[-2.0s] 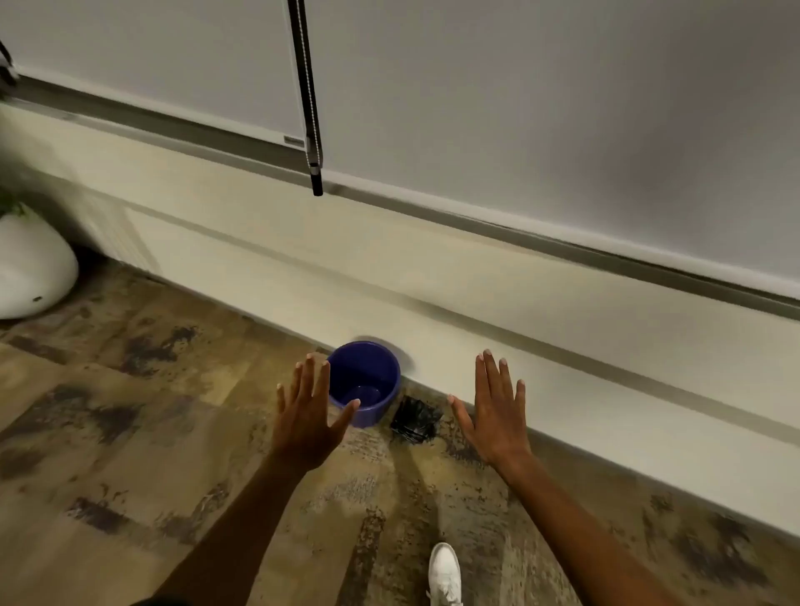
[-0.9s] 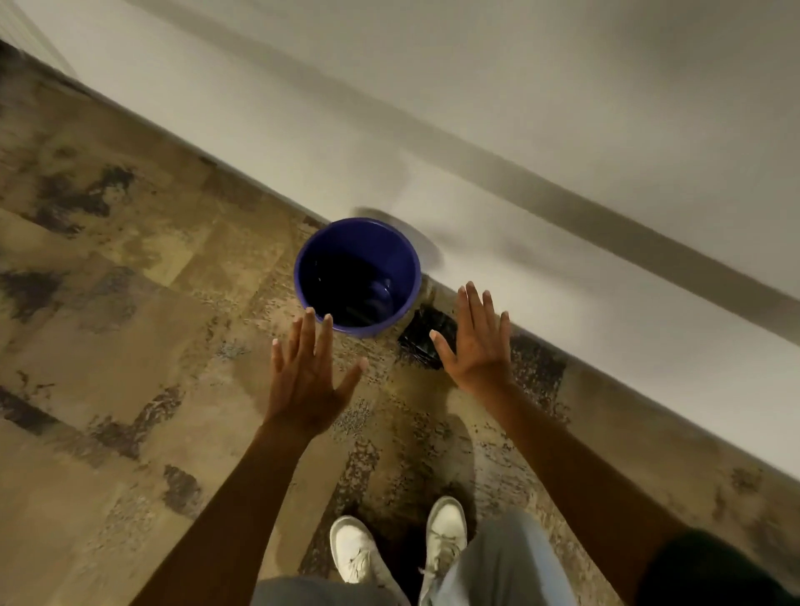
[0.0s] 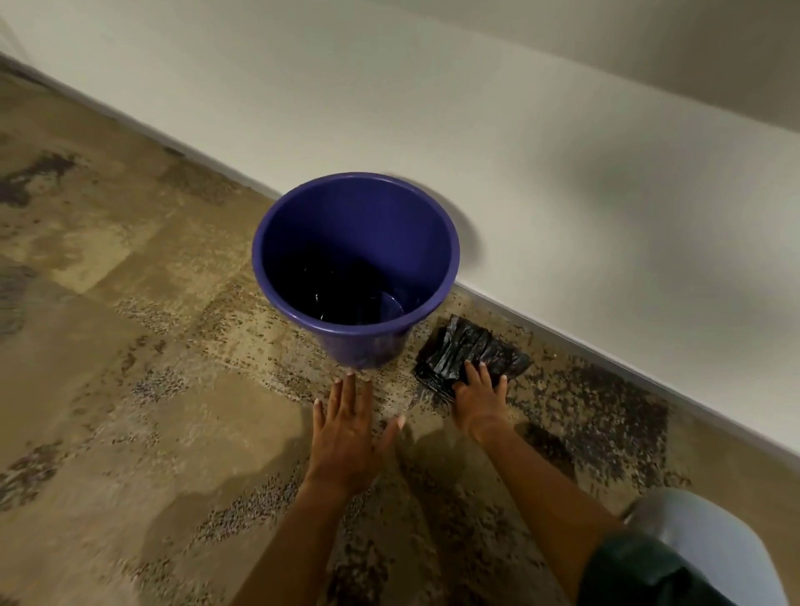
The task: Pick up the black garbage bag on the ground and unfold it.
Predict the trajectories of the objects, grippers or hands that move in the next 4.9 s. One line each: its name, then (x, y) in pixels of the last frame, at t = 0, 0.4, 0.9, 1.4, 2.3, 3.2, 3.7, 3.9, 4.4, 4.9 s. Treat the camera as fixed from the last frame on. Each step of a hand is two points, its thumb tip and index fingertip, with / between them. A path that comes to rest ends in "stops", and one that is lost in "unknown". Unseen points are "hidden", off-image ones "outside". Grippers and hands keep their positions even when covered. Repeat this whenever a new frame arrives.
black garbage bag: (472, 351) (474, 347) (470, 349) (497, 350) (472, 372) (471, 371) (467, 359) (449, 363) (350, 404) (378, 474)
left hand: (399, 415)/(365, 370) (398, 412)/(362, 369) (410, 406)/(379, 364) (419, 348)/(436, 361) (452, 330)/(446, 336) (330, 323)/(335, 333) (284, 294)/(301, 286) (301, 272)/(322, 265) (271, 261)/(307, 261) (353, 261)/(366, 282)
right hand: (459, 412)/(454, 387) (465, 404)/(457, 377) (471, 369)/(473, 342) (541, 323)/(538, 314) (526, 331)/(515, 302) (586, 319)/(585, 324) (640, 332)/(643, 319) (586, 341)/(620, 289) (516, 355)/(505, 355) (374, 402)/(383, 357)

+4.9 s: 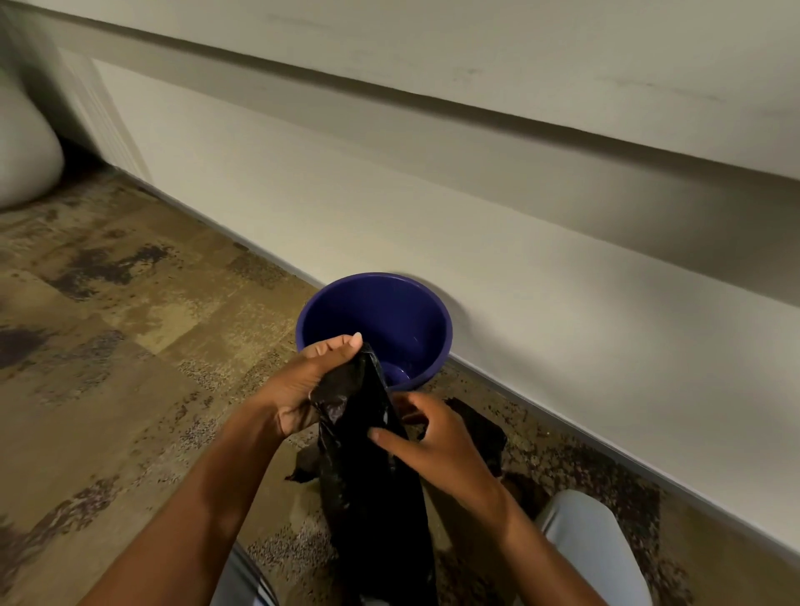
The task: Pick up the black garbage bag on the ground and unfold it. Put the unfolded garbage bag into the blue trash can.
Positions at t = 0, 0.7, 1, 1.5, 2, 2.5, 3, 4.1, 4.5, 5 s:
black garbage bag: (369, 481) (392, 463) (388, 466) (395, 438) (376, 286) (367, 215) (365, 312) (374, 325) (374, 312) (374, 318)
left hand: (364, 340)/(371, 353) (302, 341)/(303, 338) (353, 433)/(346, 396) (290, 365)/(303, 372) (231, 150)/(286, 165) (216, 94)/(264, 130) (288, 256)/(289, 286) (308, 283)/(301, 294) (307, 266)/(298, 278) (303, 308)/(305, 313)
right hand: (370, 432)/(380, 404) (467, 392)/(451, 395) (469, 381)/(451, 377) (488, 321)/(471, 330) (504, 131)/(497, 163) (502, 66)/(493, 101) (461, 219)/(461, 247) (435, 272)/(446, 291) (425, 264)/(442, 283) (425, 282)/(440, 289)

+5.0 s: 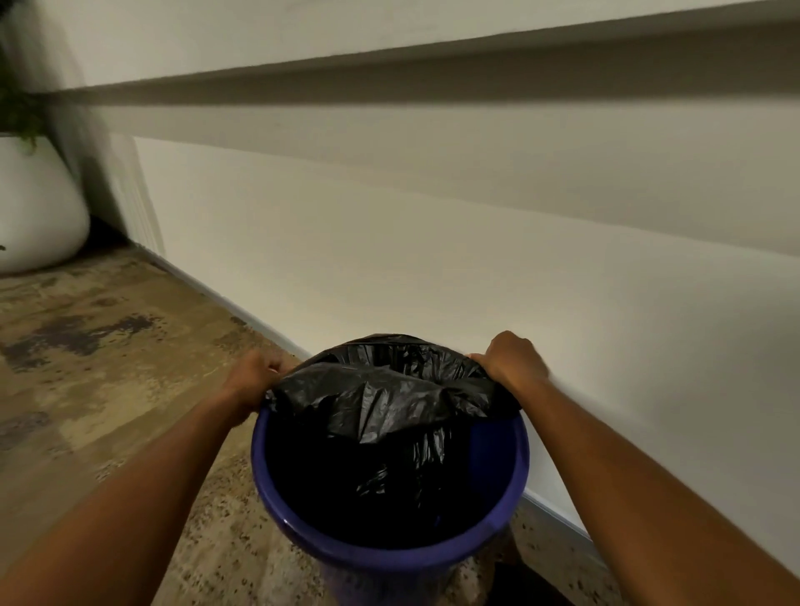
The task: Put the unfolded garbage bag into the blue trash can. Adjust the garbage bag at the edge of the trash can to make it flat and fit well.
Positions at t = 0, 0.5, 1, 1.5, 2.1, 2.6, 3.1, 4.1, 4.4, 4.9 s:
black garbage bag: (390, 406) (402, 418) (392, 423) (390, 434) (389, 442) (391, 453) (389, 453) (400, 455) (417, 457) (400, 463)
left hand: (284, 384)/(284, 390) (274, 399)/(273, 411) (255, 473)/(250, 464) (258, 492)/(250, 496) (258, 510)/(261, 505) (254, 527)/(259, 521) (260, 511)/(261, 507) (339, 483)/(303, 520) (339, 532)/(324, 551) (268, 520)/(265, 523)
right hand: (468, 356)/(493, 366) (507, 390)/(514, 418) (526, 468)/(514, 446) (526, 483)/(526, 440) (417, 518)/(409, 489) outside/(407, 537) (389, 590)/(375, 539) (420, 603)/(414, 550) (478, 604)/(488, 583) (467, 586)/(458, 571)

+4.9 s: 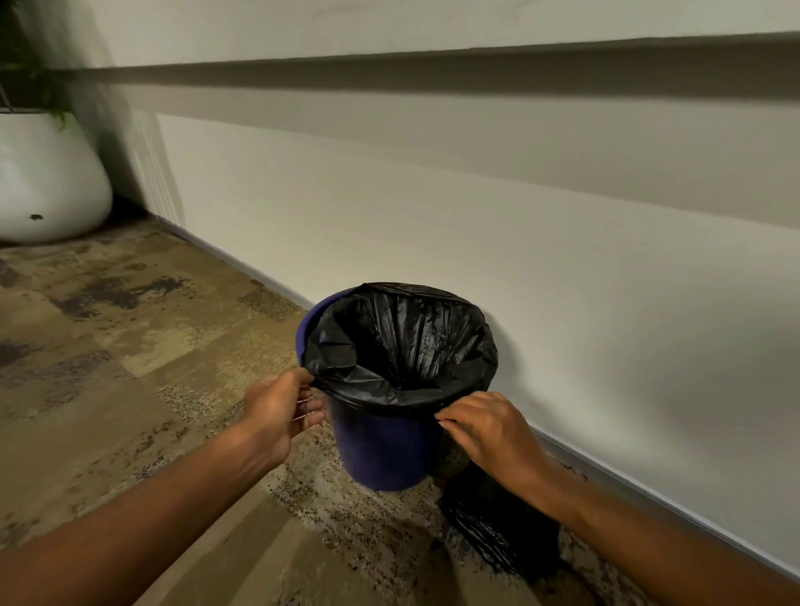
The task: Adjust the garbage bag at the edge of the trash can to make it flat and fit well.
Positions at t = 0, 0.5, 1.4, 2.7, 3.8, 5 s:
black garbage bag: (400, 347) (391, 351) (367, 385) (379, 375) (380, 414) (386, 442)
blue plastic trash can: (388, 427) (388, 427) (369, 467) (374, 462) (378, 439) (384, 466)
left hand: (314, 379)/(313, 379) (293, 363)/(297, 361) (246, 365)/(258, 372) (328, 298)/(324, 299) (330, 308)/(326, 320) (373, 316)/(357, 325)
right hand: (443, 422)/(437, 415) (494, 358)/(496, 358) (460, 378)/(476, 394) (452, 308)/(460, 317) (443, 317)/(446, 328) (473, 364)/(465, 364)

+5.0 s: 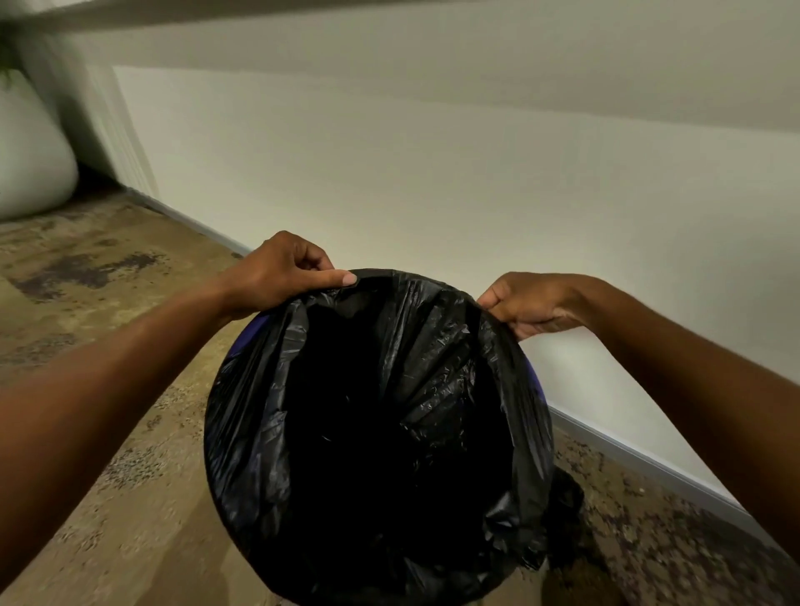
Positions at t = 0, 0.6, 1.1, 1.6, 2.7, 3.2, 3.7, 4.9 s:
black garbage bag: (378, 431) (349, 390) (348, 372) (349, 368) (347, 368) (345, 384) stops
blue plastic trash can: (378, 456) (352, 453) (346, 479) (345, 482) (347, 480) (345, 502) (341, 510) (335, 515)
left hand: (355, 280)/(338, 292) (303, 288)/(294, 298) (277, 307)/(248, 317) (274, 318)/(252, 335) (235, 336)/(242, 348) (203, 376)/(215, 372) (165, 399)/(188, 398) (246, 312)/(233, 323)
right hand: (479, 335)/(470, 335) (468, 357)/(459, 360) (470, 368)/(453, 370) (461, 363)/(452, 366) (459, 366)/(453, 367) (454, 354)/(452, 356) (457, 392)/(445, 383) (455, 390)/(443, 388)

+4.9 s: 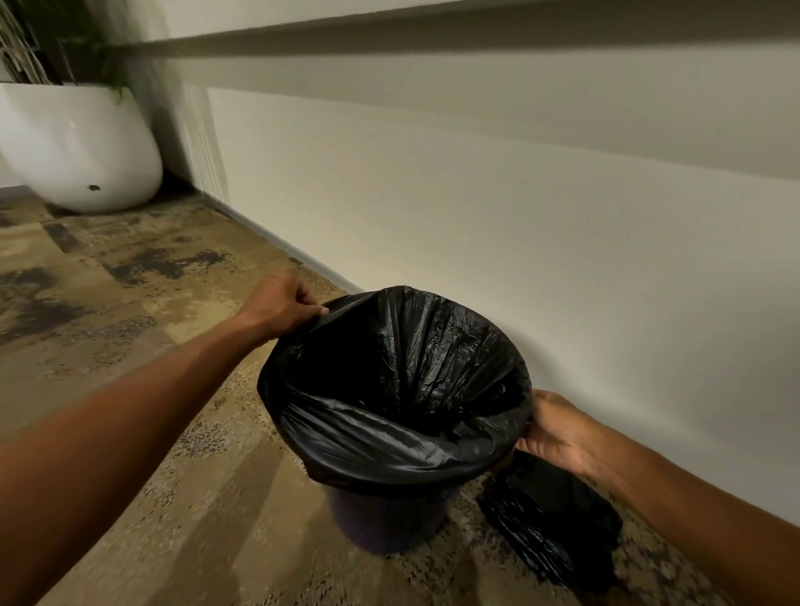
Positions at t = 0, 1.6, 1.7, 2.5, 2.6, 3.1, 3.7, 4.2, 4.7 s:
right hand: (504, 403)/(492, 400) (513, 418)/(502, 419) (528, 387)/(520, 390) (432, 436)/(437, 403) (435, 444)/(436, 413) (423, 387)/(416, 382) (442, 443)/(427, 430) (415, 380)/(403, 388) (388, 380)/(386, 357)

